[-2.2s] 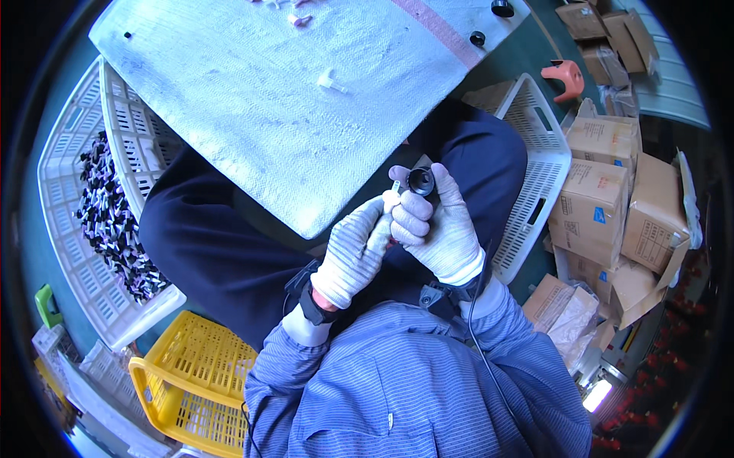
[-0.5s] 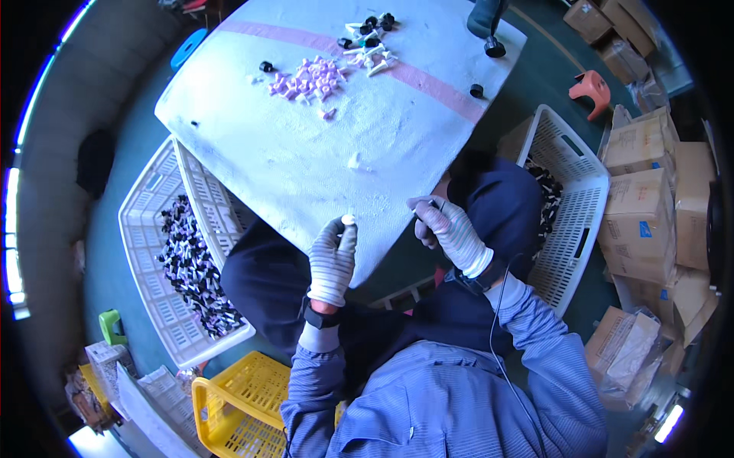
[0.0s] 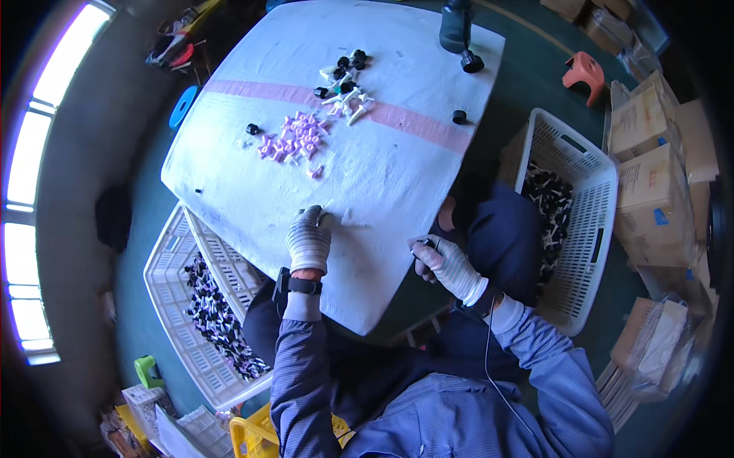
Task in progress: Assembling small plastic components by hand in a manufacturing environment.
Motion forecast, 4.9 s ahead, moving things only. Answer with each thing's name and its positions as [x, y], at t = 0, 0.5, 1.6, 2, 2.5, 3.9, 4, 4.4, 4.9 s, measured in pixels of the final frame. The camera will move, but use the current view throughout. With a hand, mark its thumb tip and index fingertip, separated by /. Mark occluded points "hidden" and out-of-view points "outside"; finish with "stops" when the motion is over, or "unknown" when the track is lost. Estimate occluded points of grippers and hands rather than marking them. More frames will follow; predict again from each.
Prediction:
black plastic collar cap: [428, 244] [431, 235] [445, 214] [426, 237] [404, 263] [387, 271] [384, 262] [377, 268] [372, 268]
white tapered pump body: [325, 216] hidden hidden [329, 200] stops
left hand: [325, 214]/[316, 209] [327, 204]/[318, 194] [380, 149]/[372, 146] [412, 261]/[409, 253] [401, 279]/[397, 262] [392, 283]/[385, 268] [392, 280]/[383, 263] [388, 276]/[379, 262] [381, 276]/[373, 259]
right hand: [415, 245]/[411, 252] [421, 235]/[413, 239] [457, 200]/[434, 215] [433, 227]/[415, 240] [394, 275]/[396, 256] [374, 272]/[378, 260] [373, 267]/[378, 254] [368, 276]/[376, 262] [377, 275]/[374, 257]

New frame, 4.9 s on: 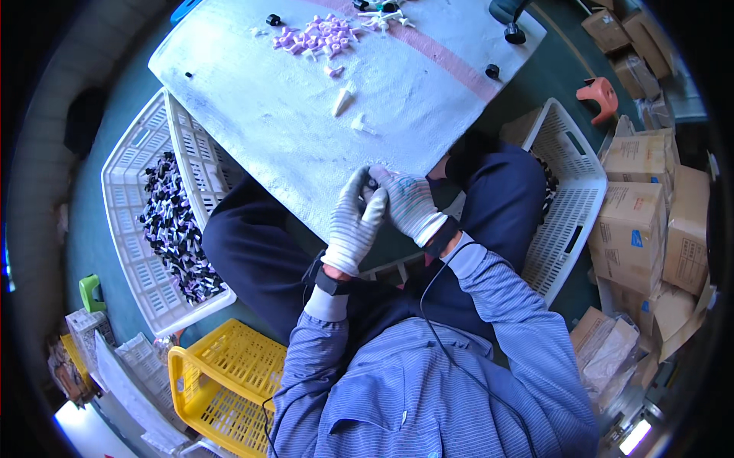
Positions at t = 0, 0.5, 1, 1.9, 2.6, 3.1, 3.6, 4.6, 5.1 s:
black plastic collar cap: [370, 184] [375, 191] [375, 191] [368, 182] [343, 187] [358, 200] [365, 199] [371, 176] [368, 179]
left hand: [381, 194]/[373, 176] [383, 196]/[371, 173] [377, 195]/[369, 174] [378, 188]/[366, 165] [331, 187]/[342, 175] [348, 196]/[353, 186] [372, 197]/[365, 182] [380, 188]/[366, 167] [379, 189]/[366, 167]
right hand: [373, 194]/[374, 174] [377, 192]/[377, 181] [376, 195]/[377, 186] [373, 192]/[371, 170] [365, 219]/[365, 195] [367, 230]/[361, 214] [375, 229]/[380, 219] [382, 172]/[376, 168] [376, 176]/[375, 171]

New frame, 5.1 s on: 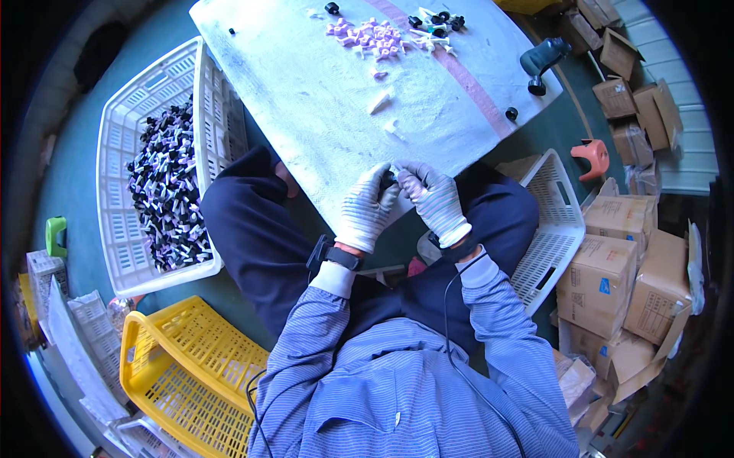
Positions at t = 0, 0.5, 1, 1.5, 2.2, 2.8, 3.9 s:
black plastic collar cap: [388, 179] [388, 180] [384, 178] hidden hidden [349, 165] hidden
white pump nozzle head: [395, 171] [396, 172] [397, 174] hidden hidden [344, 153] hidden
left hand: [395, 191]/[387, 167] [397, 192]/[387, 167] [396, 188]/[386, 167] [397, 194]/[387, 179] [400, 206]/[393, 195] [361, 168]/[357, 162] [307, 153]/[303, 143]
right hand: [399, 177]/[397, 173] [398, 178]/[397, 169] [386, 150]/[386, 148] [340, 160]/[358, 169] [344, 165]/[356, 175] [389, 138]/[379, 142] [433, 170]/[422, 174]

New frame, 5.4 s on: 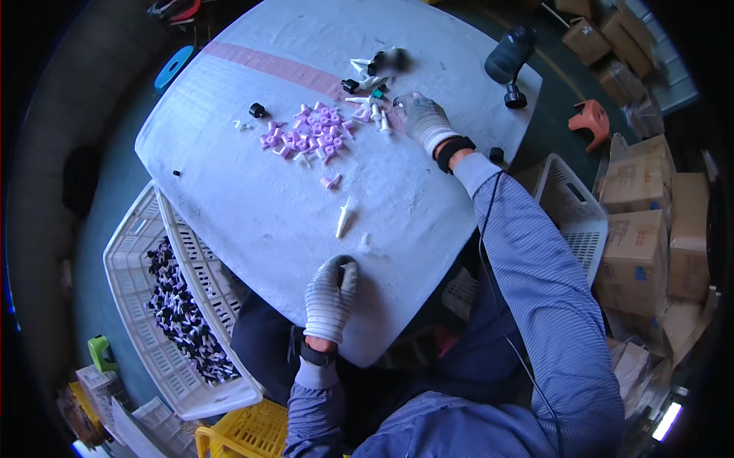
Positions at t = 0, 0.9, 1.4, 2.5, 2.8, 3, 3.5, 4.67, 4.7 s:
black plastic collar cap: hidden [386, 312] [391, 383] [413, 379] [417, 379] [417, 378] [404, 381] hidden hidden
left hand: [351, 268]/[347, 262] [381, 319]/[378, 291] [386, 402]/[391, 361] [421, 395]/[407, 364] [425, 391]/[424, 369] [422, 387]/[429, 369] [419, 390]/[423, 375] [398, 393]/[414, 381] [396, 388]/[411, 376]
right hand: [398, 115]/[401, 108] [399, 306]/[384, 300] [430, 361]/[401, 360] [424, 384]/[423, 374] [424, 386]/[427, 378] [424, 386]/[424, 382] [414, 382]/[409, 370] [399, 389]/[390, 368] [398, 386]/[389, 368]

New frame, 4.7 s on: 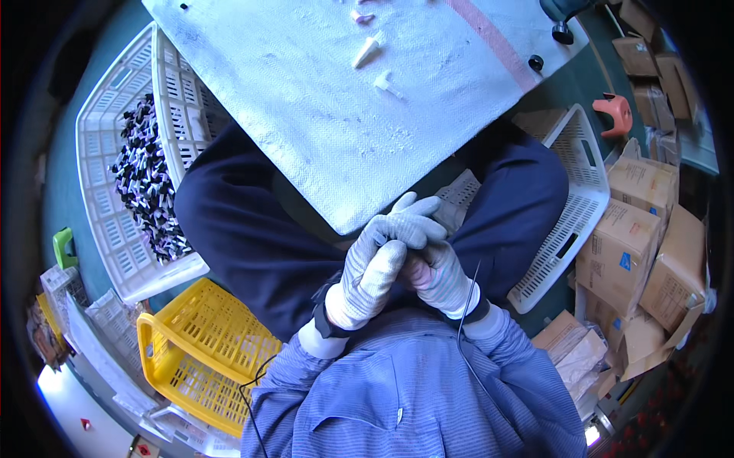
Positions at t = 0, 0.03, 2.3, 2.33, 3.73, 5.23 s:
left hand: [402, 250]/[419, 244] [399, 244]/[417, 237] [378, 151]/[371, 129] [378, 151]/[370, 129] [380, 157]/[367, 133] [385, 177]/[364, 150]
right hand: [391, 259]/[384, 229] [390, 256]/[382, 229] [385, 32]/[388, 21] [377, 30]/[382, 18] [321, 101]/[317, 92] [319, 142]/[316, 133]

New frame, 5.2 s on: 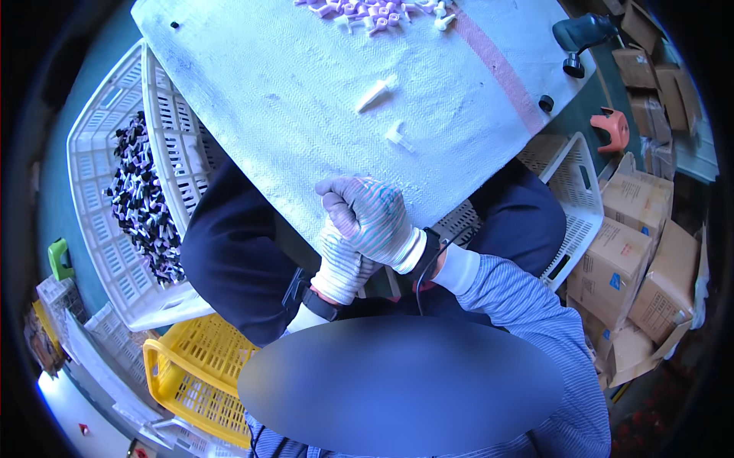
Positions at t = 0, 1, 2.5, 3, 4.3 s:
left hand: [391, 234]/[371, 203] [378, 213]/[377, 196] [384, 205]/[377, 181] [386, 207]/[380, 182] [394, 209]/[382, 182]
right hand: [329, 204]/[325, 194] [342, 161]/[338, 153] [395, 189]/[390, 171] [391, 203]/[383, 184] [375, 193]/[374, 178]

